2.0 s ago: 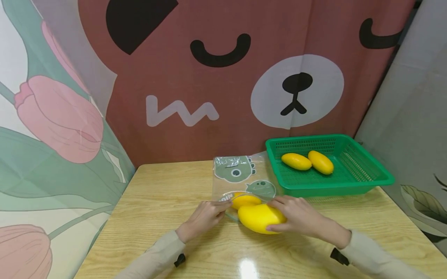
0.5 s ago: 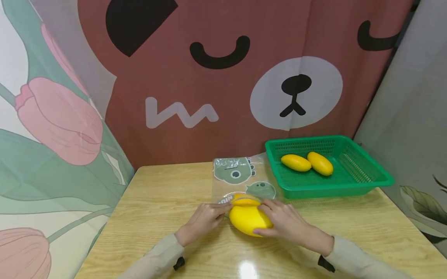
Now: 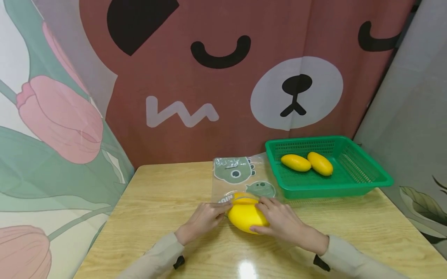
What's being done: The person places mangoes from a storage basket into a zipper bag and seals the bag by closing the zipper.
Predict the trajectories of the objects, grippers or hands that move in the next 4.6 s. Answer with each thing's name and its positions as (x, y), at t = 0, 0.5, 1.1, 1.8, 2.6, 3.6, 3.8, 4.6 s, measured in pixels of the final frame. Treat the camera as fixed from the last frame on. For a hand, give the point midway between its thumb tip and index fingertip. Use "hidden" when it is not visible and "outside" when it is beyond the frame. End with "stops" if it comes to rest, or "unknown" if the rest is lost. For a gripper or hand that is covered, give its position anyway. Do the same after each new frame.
orange-yellow mango: (245, 201) (245, 199) (247, 200) (245, 198) (246, 196) (245, 194) stops

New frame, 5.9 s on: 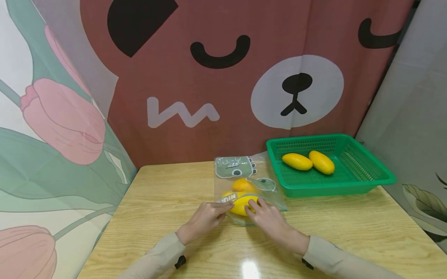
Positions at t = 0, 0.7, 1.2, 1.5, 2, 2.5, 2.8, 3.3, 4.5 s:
right hand: (254, 210) (255, 213) (254, 211) (255, 214) (254, 217) (255, 219) (256, 219) (256, 216) (258, 209)

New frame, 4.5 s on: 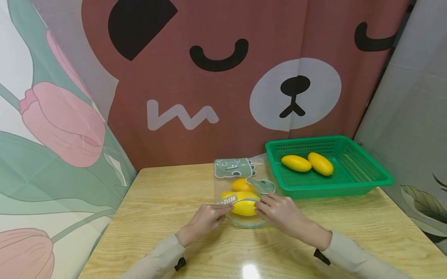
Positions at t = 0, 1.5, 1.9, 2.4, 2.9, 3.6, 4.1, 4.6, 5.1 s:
right hand: (258, 210) (272, 185) (275, 181) (280, 178) (284, 173) (289, 168) (292, 166) (295, 165) (298, 164)

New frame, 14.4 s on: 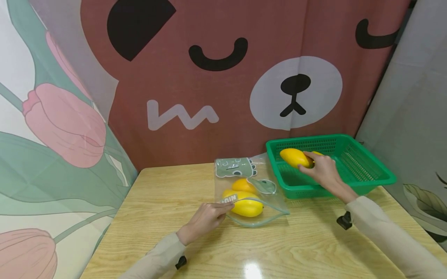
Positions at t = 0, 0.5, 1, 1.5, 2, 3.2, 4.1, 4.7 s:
yellow mango: (296, 159) (293, 160) (290, 161) (287, 163) (284, 167) (272, 181) (267, 192) (261, 202)
right hand: (304, 159) (302, 161) (299, 163) (298, 165) (295, 168) (284, 182) (278, 191) (274, 200)

